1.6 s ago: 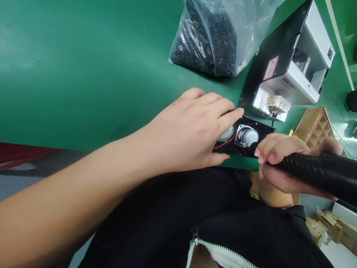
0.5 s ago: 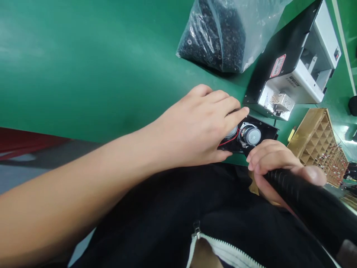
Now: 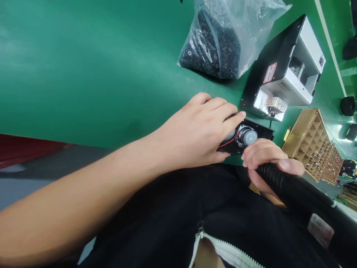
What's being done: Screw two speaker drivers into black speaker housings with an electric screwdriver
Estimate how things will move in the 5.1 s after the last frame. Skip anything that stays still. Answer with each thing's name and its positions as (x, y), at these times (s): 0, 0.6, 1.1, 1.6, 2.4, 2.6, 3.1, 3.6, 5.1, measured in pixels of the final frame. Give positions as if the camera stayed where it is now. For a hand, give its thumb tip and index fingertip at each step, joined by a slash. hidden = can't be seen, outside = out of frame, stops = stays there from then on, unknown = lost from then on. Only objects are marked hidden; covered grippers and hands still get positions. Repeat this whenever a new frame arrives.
black electric screwdriver: (307, 205) outside (356, 106) outside outside outside outside outside outside
left hand: (224, 148)/(244, 119) (235, 146)/(247, 126) (230, 134)/(227, 138) (230, 135)/(236, 134) (225, 136)/(231, 130) (226, 136)/(232, 129) (226, 136)/(232, 130) (232, 136)/(233, 132) (238, 134)/(236, 129)
right hand: (250, 174)/(278, 176) outside (330, 114)/outside outside outside outside outside outside outside

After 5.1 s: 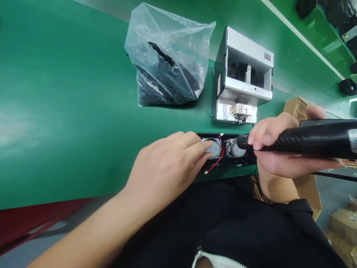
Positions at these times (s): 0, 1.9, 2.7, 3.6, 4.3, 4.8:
black electric screwdriver: (310, 139) hidden (318, 101) (290, 161) (264, 162) hidden
left hand: (211, 149)/(212, 144) (209, 153)/(212, 146) (209, 152)/(212, 146) (209, 152)/(215, 148) (210, 153)/(213, 154) (210, 154)/(215, 154)

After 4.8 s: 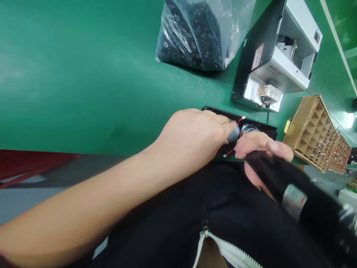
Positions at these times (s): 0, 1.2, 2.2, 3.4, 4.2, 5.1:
black electric screwdriver: hidden outside (325, 158) (319, 189) outside outside
black speaker housing with two drivers: (239, 132) (239, 132) (239, 132) (239, 132) (243, 134) (247, 135)
left hand: (224, 134)/(226, 136) (230, 131)/(236, 126) (231, 131)/(230, 133) (232, 133)/(234, 136) (223, 147)/(221, 95) (233, 152)/(230, 103)

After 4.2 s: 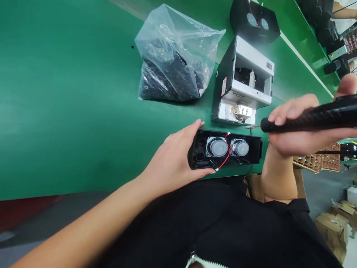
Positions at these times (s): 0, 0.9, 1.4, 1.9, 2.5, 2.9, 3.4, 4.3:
black electric screwdriver: (318, 118) (309, 122) (276, 138) (273, 136) (270, 134) (271, 134) (273, 134) (301, 110)
left hand: (211, 165)/(201, 118) (221, 169)/(211, 123) (223, 171)/(214, 123) (224, 171)/(214, 124) (224, 171)/(214, 124) (224, 170)/(215, 125) (224, 170)/(215, 125) (220, 170)/(212, 126)
right hand: outside/(345, 93) outside/(321, 89) (308, 165)/(264, 119) unknown

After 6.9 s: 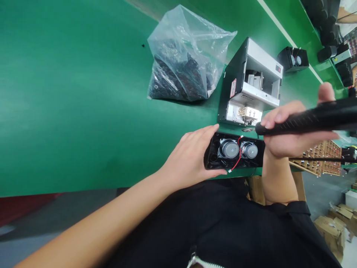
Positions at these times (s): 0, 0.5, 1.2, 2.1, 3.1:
black electric screwdriver: (312, 121) (289, 169) (347, 154) (317, 104) (316, 150)
left hand: (226, 170)/(219, 126) (228, 178)/(221, 126) (270, 76)/(265, 86) (217, 171)/(211, 129) (219, 169)/(210, 126)
right hand: outside/(337, 88) (312, 200)/(307, 140) outside (334, 124)/(316, 79) outside/(352, 111)

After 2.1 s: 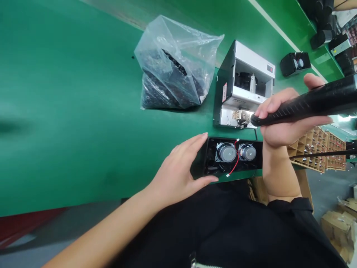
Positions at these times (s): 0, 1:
black electric screwdriver: (310, 104) (308, 156)
right hand: (329, 125)/(307, 79) outside/(340, 116)

